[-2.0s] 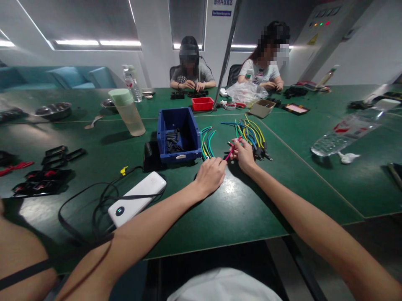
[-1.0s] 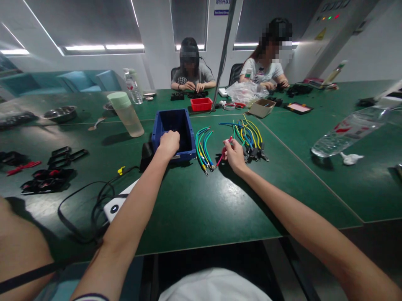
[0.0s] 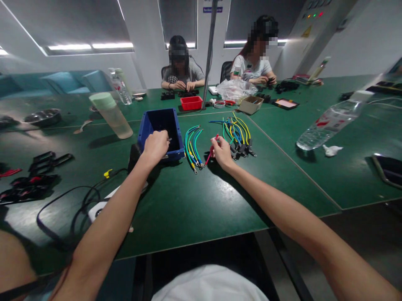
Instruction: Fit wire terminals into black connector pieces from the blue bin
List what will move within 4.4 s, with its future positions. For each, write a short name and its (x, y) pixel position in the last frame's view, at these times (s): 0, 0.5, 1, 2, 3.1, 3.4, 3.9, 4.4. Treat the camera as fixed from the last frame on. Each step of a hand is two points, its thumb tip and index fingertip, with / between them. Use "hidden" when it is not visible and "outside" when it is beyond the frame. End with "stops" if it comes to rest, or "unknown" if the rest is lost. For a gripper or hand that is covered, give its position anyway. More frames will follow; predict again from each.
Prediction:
black connector piece: (169, 140) (177, 156) (179, 159) (182, 165) (183, 165) stops
left hand: (168, 142)/(167, 140) (179, 157)/(182, 154) (183, 160)/(185, 155) (190, 165)/(192, 162) stops
right hand: (212, 139)/(212, 143) (213, 139)/(213, 143) (214, 142)/(214, 144) (222, 139)/(221, 142) stops

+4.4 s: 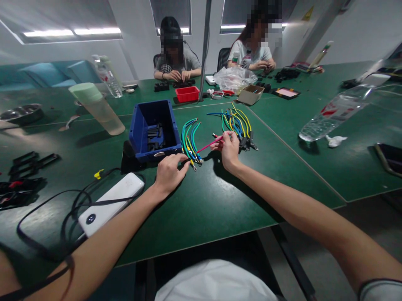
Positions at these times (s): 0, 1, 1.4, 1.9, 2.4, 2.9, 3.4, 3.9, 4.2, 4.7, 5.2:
black connector piece: (183, 163) (183, 162) (184, 162) (183, 163) (183, 163) (182, 163) (183, 163) (183, 160) (188, 159) (192, 157) (192, 157)
right hand: (225, 131)/(225, 135) (221, 133)/(223, 136) (220, 134)/(222, 137) (219, 135)/(221, 137) (217, 135)/(219, 136) (217, 136)/(218, 137) (215, 138)/(215, 138) (212, 139)/(214, 140) (213, 138)/(214, 138) stops

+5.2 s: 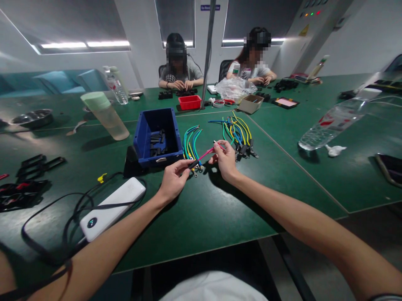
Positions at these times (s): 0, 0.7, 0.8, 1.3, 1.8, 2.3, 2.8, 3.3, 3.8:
right hand: (216, 144)/(217, 146) (215, 144)/(216, 145) (215, 145)/(216, 145) (215, 144)/(215, 146) (216, 144)/(213, 145) (207, 150)/(208, 148) (200, 158)/(200, 153) (201, 156)/(202, 151) (200, 158)/(200, 150)

